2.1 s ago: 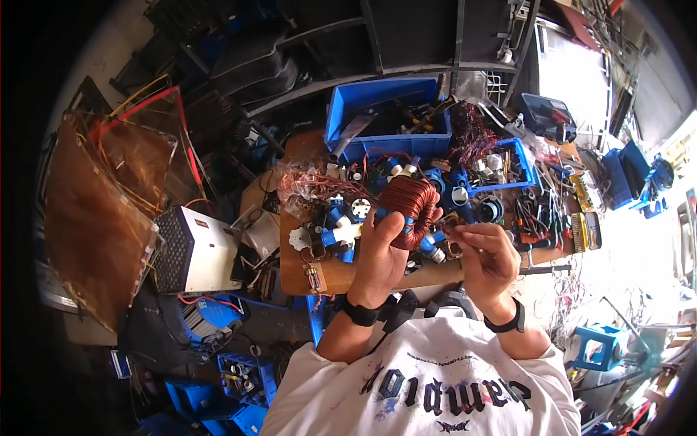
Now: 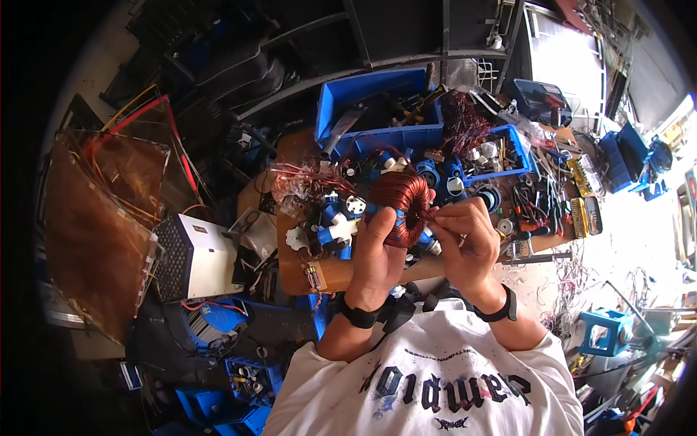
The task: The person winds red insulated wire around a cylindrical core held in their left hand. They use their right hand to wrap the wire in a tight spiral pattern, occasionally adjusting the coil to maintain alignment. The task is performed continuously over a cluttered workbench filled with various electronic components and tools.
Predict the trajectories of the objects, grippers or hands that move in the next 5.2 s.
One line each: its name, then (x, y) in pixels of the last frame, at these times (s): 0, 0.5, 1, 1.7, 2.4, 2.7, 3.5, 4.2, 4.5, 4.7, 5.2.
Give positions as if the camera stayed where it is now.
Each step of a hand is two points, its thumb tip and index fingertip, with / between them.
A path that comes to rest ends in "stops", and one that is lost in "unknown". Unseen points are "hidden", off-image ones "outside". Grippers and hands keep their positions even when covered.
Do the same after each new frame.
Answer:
copper-wound toroidal coil: (397, 208) (413, 212) (402, 196) (417, 211) (404, 197) (389, 188) (350, 187) (332, 174) (368, 158) (419, 161) (465, 197)
red enameled wire strand: (429, 216) (428, 222) (375, 126) (395, 112) (412, 101) (464, 95) (423, 155) (410, 140) (444, 151) (473, 144) (501, 180)
left hand: (379, 207)/(408, 180) (413, 219)/(423, 192) (415, 204)/(402, 172) (427, 223)/(418, 172) (421, 220)/(398, 156) (405, 208)/(381, 157) (361, 200)/(336, 157) (304, 177)/(317, 150) (340, 155)/(359, 129) (400, 158)/(408, 129) (461, 204)/(448, 160)
right hand: (435, 224)/(443, 220) (428, 225)/(432, 219) (437, 247)/(440, 219) (431, 201)/(423, 193) (467, 111)/(461, 113) (508, 81)/(508, 105) (462, 140)/(473, 104) (460, 138)/(472, 151) (489, 150)/(500, 154) (505, 146)/(508, 135) (525, 184)/(520, 178)

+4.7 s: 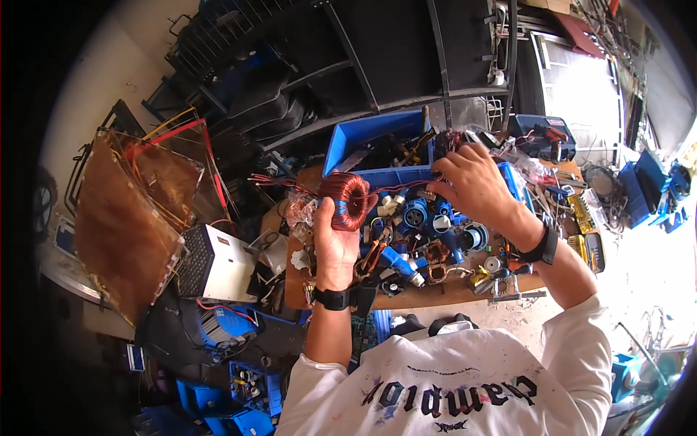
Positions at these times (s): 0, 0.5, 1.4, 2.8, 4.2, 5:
copper-wound toroidal coil: (344, 201) (371, 228) (397, 225) (410, 250) (397, 230) (416, 227)
red enameled wire strand: (403, 185) (423, 216) (436, 230) (463, 254) (447, 240) (432, 239)
left hand: (321, 199)/(343, 177) (351, 232)/(368, 199) (395, 234)/(390, 195) (423, 284)/(399, 214) (403, 251)/(384, 199) (426, 248)/(403, 196)
right hand: (433, 185)/(442, 174) (448, 219)/(447, 213) (452, 233)/(462, 231) (493, 255)/(499, 256) (478, 241)/(476, 237) (446, 242)/(442, 240)

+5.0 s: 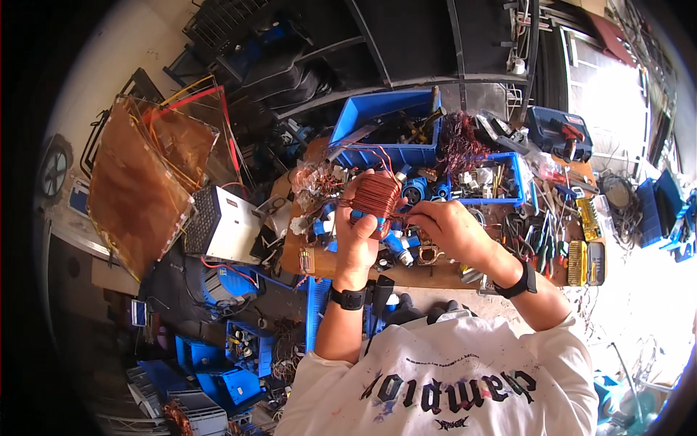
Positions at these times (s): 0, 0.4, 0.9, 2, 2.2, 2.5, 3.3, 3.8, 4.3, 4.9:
copper-wound toroidal coil: (376, 201) (379, 201) (388, 201) (399, 213) (394, 215) (413, 222) (394, 216) (413, 224) (407, 231) (393, 227)
red enameled wire strand: (401, 216) (415, 229) (421, 227) (375, 136) (371, 140) (387, 142) (427, 148) (426, 173) (419, 160) (410, 144)
left hand: (377, 221)/(372, 169) (379, 223)/(373, 172) (391, 228)/(383, 173) (409, 225)/(398, 183) (414, 229)/(402, 186) (427, 233)/(421, 203) (415, 235)/(369, 169) (424, 244)/(411, 204) (417, 245)/(405, 207) (410, 243)/(358, 183)
right hand: (414, 220)/(413, 218) (436, 236)/(438, 236) (437, 228)/(441, 230) (424, 227)/(420, 221) (456, 186)/(452, 171) (407, 196)/(394, 178) (455, 129)/(456, 129) (446, 161)/(447, 158) (417, 211)/(421, 207) (436, 145)/(440, 145)

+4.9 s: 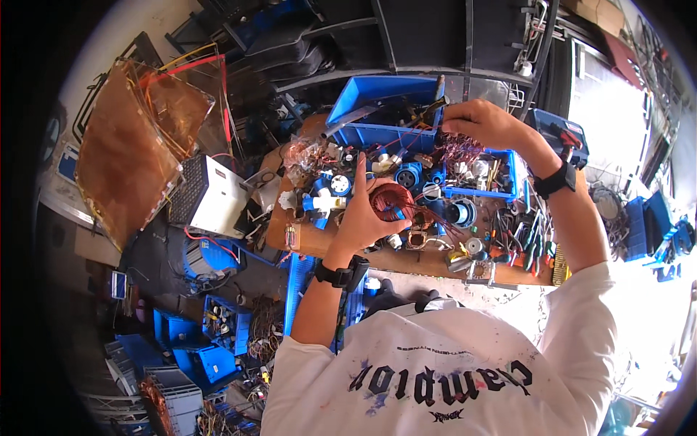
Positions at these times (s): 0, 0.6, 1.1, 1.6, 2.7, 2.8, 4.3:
copper-wound toroidal coil: (392, 204) (355, 191) (347, 194) (336, 199) (288, 163) (290, 163) (285, 148)
red enameled wire strand: (419, 122) (485, 145) (477, 137) (478, 144) (375, 138) (371, 140) (338, 165)
left hand: (408, 222)/(360, 156) (356, 194)/(343, 165) (354, 199)/(334, 167) (339, 196)/(334, 176) (287, 163)/(290, 143) (288, 163)/(291, 143) (266, 147)/(292, 122)
right hand: (446, 126)/(449, 128) (554, 97)/(542, 119) (502, 96)/(499, 109) (532, 65)/(532, 95) (426, 114)/(431, 112) (419, 118)/(423, 114) (361, 173)/(368, 170)

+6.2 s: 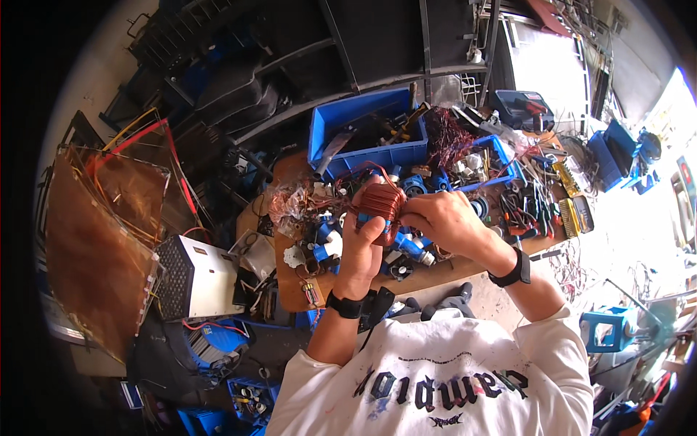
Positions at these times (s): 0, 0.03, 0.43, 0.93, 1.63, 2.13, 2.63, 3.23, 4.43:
copper-wound toroidal coil: (379, 211) (380, 212) (370, 210) (369, 204) (390, 204) (376, 202) (377, 201) (381, 200) (375, 195)
red enameled wire strand: (403, 216) (404, 215) (402, 221) (425, 210) (410, 213) (425, 209) (430, 207) (422, 204) (411, 207)
left hand: (381, 221)/(379, 178) (381, 220)/(379, 179) (364, 211)/(371, 179) (360, 205)/(367, 172) (383, 205)/(384, 172) (362, 197)/(368, 166) (369, 198)/(372, 171) (371, 196)/(383, 176) (358, 182)/(380, 175)
right hand: (403, 223)/(408, 217) (403, 223)/(410, 217) (411, 224)/(423, 218) (455, 211)/(465, 207) (411, 220)/(418, 215) (451, 207)/(453, 198) (465, 204)/(467, 202) (437, 206)/(441, 207) (428, 211)/(430, 206)

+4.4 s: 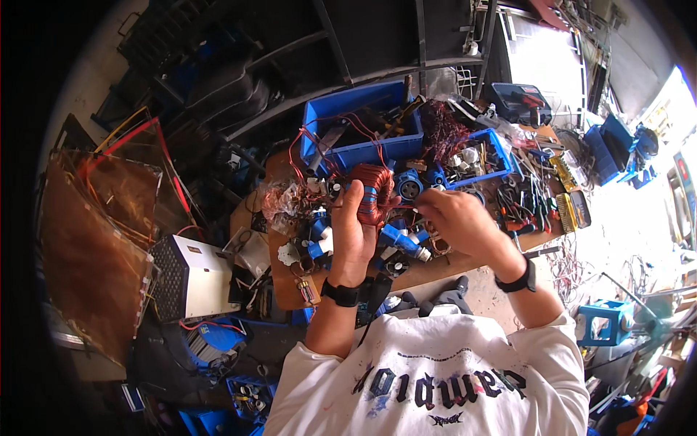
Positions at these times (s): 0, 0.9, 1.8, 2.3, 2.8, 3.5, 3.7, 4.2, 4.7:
copper-wound toroidal coil: (369, 194) (375, 191) (391, 195) (400, 199) (414, 195) (404, 191) (408, 190) (404, 194) (395, 198)
red enameled wire strand: (407, 205) (419, 214) (417, 213) (431, 212) (351, 94) (363, 107) (367, 141) (399, 176) (425, 146)
left hand: (352, 181)/(374, 172) (368, 181)/(378, 169) (382, 183)/(386, 176) (396, 189)/(394, 185) (409, 186)/(408, 185) (417, 193)/(407, 185) (423, 198)/(407, 184) (420, 203)/(390, 169) (413, 211)/(375, 171)
right hand: (425, 210)/(427, 204) (451, 222)/(455, 220) (430, 217)/(428, 208) (452, 221)/(450, 221) (429, 213)/(428, 211) (490, 177)/(486, 163) (423, 179)/(403, 162) (411, 173)/(411, 166) (449, 120)/(448, 117)

